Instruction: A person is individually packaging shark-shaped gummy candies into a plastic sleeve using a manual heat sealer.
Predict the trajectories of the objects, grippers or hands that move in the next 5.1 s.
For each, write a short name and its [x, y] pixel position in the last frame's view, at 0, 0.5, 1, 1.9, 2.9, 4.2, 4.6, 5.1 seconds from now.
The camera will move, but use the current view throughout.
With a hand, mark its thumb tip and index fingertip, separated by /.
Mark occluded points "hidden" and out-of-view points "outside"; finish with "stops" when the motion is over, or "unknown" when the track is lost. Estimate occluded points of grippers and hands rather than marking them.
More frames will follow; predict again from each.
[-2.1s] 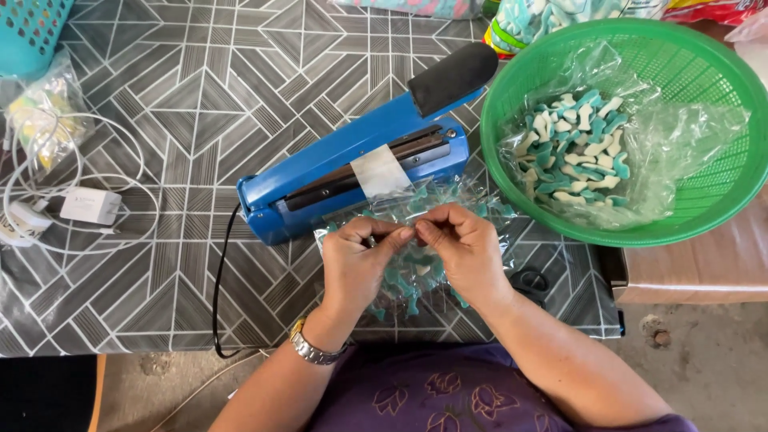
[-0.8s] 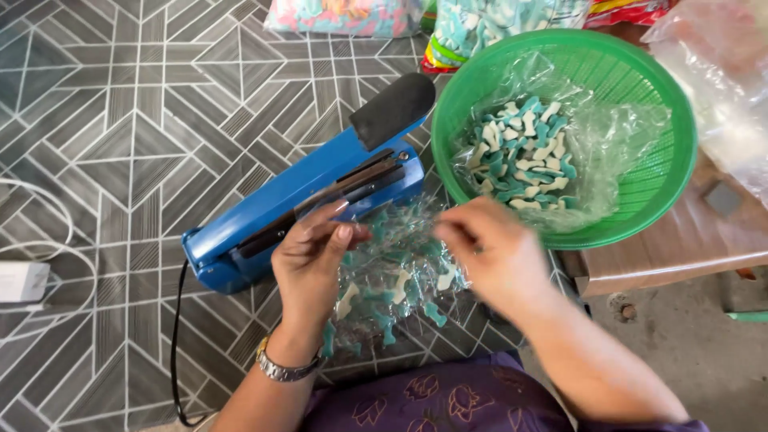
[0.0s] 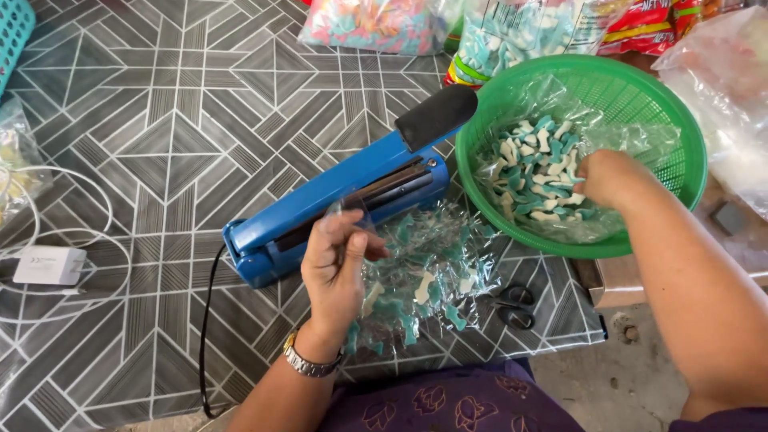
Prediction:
clear plastic sleeve: [354, 216] [372, 237] [383, 239] [384, 232] [379, 233] [383, 225] [396, 223] [396, 239]
blue and white shark gummy: hidden [550, 164] [439, 203] [390, 213] [395, 219] [383, 212] [394, 238] [395, 239]
left hand: [362, 236]/[361, 217] [368, 232]/[369, 240] [387, 239]/[385, 227] [382, 239]/[388, 220] [395, 245]/[379, 214] [401, 261]/[373, 207] [400, 260]/[394, 227] [402, 251]/[395, 237]
right hand: [574, 188]/[581, 172] [556, 181]/[550, 162] [457, 203]/[437, 191] [426, 184]/[384, 210] [437, 199]/[399, 214] [389, 213]/[387, 209] [411, 189]/[408, 191] [394, 248]/[394, 226]

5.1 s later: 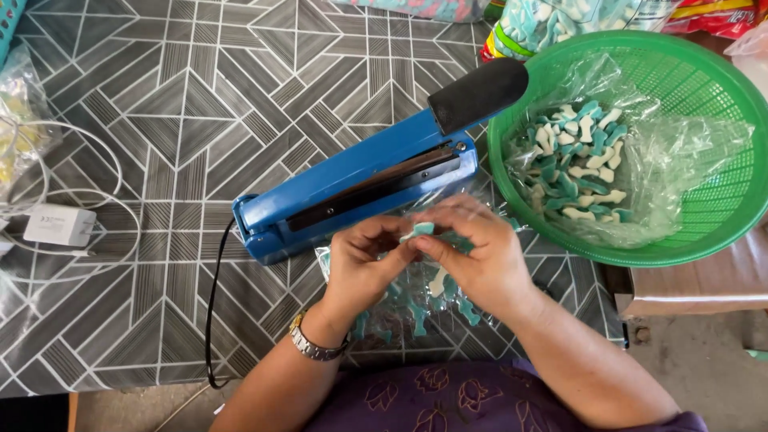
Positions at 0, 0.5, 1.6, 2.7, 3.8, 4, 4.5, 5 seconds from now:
clear plastic sleeve: [420, 230] [445, 215] [427, 235] [420, 230] [426, 210] [420, 210] [397, 218] [380, 208]
blue and white shark gummy: [419, 230] [437, 220] [421, 244] [423, 242] [423, 240] [419, 241] [402, 238] [376, 204]
left hand: [425, 243]/[418, 227] [436, 260]/[427, 222] [430, 264]/[423, 223] [435, 256]/[427, 231] [411, 237]/[391, 203] [401, 230]/[381, 204] [402, 253]/[399, 249] [384, 225]/[388, 225]
right hand: [416, 240]/[419, 216] [452, 218]/[458, 202] [446, 231]/[447, 206] [433, 217]/[437, 207] [424, 232]/[443, 191] [425, 220]/[443, 189] [411, 211]/[428, 196] [370, 213]/[376, 178]

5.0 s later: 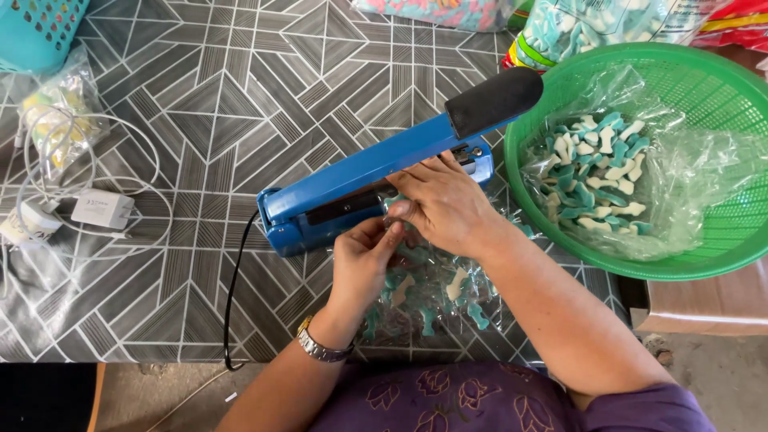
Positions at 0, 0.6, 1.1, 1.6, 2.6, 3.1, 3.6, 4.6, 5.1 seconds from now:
blue heat sealer with black handle: [384, 176] [382, 177] [378, 185] [378, 188] [378, 192] [384, 190] [378, 191] [382, 180] [381, 175]
left hand: [401, 223]/[404, 223] [400, 221]/[407, 217] [403, 219]/[410, 218] [406, 220]/[415, 220] [406, 215]/[417, 216] [408, 216]/[414, 220] [401, 208]/[416, 218] [413, 218]/[424, 217] [408, 219]/[417, 217]
right hand: [388, 210]/[395, 178] [408, 50]/[441, 25] [421, 88]/[432, 79] [423, 90]/[430, 83] [412, 108]/[417, 107] [415, 108]/[420, 109] [416, 109]/[420, 110] [457, 61]/[485, 99] [419, 216]/[425, 167]

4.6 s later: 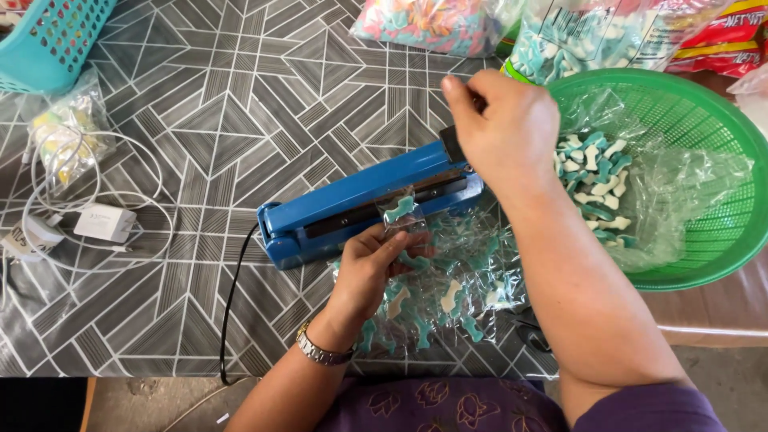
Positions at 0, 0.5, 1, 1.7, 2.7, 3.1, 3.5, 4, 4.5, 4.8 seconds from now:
left hand: [406, 231]/[417, 231] [402, 233]/[411, 231] [400, 237]/[406, 242] [405, 226]/[409, 242] [399, 225]/[412, 236] [401, 225]/[412, 236] [393, 222]/[411, 236] [392, 223]/[410, 233] [393, 223]/[405, 213] [402, 229]/[413, 219]
right hand: [446, 84]/[473, 119] [412, 229]/[418, 183] [383, 252]/[398, 186] [370, 258]/[377, 193] [411, 187]/[408, 184] [417, 189]/[421, 170] [415, 183]/[420, 148] [417, 192]/[418, 167] [411, 182]/[418, 173] [408, 186]/[429, 182]

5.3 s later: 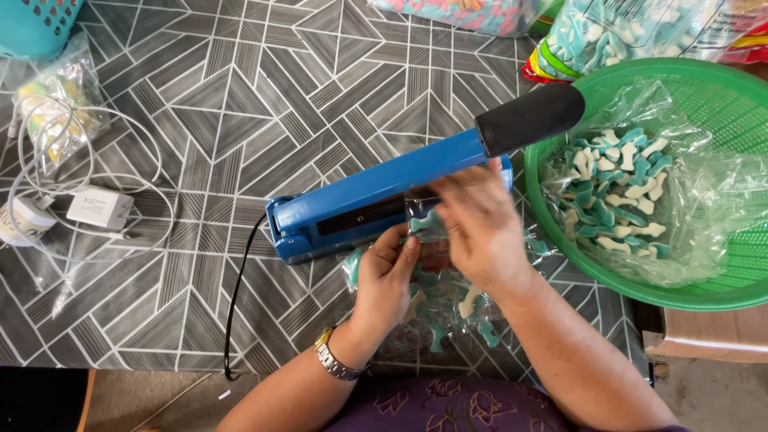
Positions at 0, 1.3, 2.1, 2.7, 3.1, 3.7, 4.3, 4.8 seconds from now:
blue heat sealer with black handle: [395, 186] [393, 188] [392, 198] [389, 202] [393, 200] [386, 202] [392, 201] [397, 191]
left hand: [413, 237]/[426, 224] [418, 239]/[436, 243] [416, 241]/[430, 245] [426, 244]/[421, 233] [422, 242]/[427, 233] [427, 243]/[431, 233] [430, 245]/[426, 241] [431, 244]/[426, 243]
right hand: [438, 205]/[433, 185] [455, 30]/[473, 32] [461, 77]/[474, 79] [450, 97]/[464, 110] [452, 105]/[455, 112] [449, 114]/[458, 121] [469, 76]/[490, 99] [589, 38]/[566, 42]

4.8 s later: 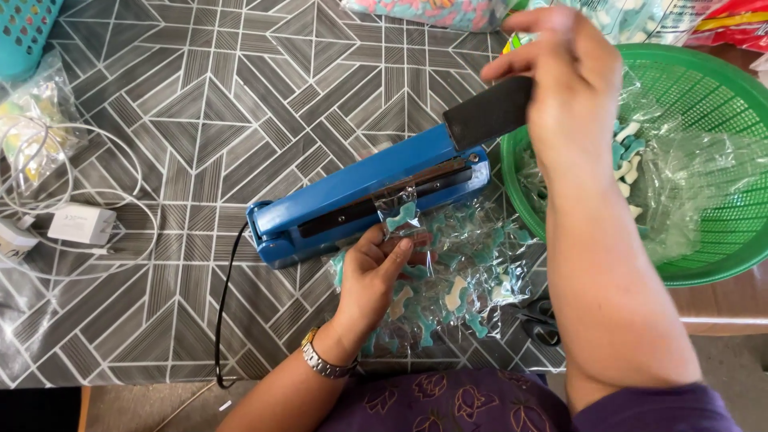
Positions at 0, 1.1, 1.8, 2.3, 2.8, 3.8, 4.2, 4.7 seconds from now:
left hand: [410, 242]/[406, 242] [404, 256]/[405, 244] [410, 249]/[408, 236] [407, 253]/[406, 244] [409, 248]/[412, 226] [411, 249]/[411, 234] [407, 241]/[411, 236] [413, 240]/[418, 240]
right hand: [538, 33]/[519, 38] [373, 272]/[364, 189] [399, 258]/[406, 178] [397, 262]/[398, 186] [409, 155]/[404, 152] [410, 179]/[426, 162] [408, 178]/[423, 168] [399, 184]/[418, 176]

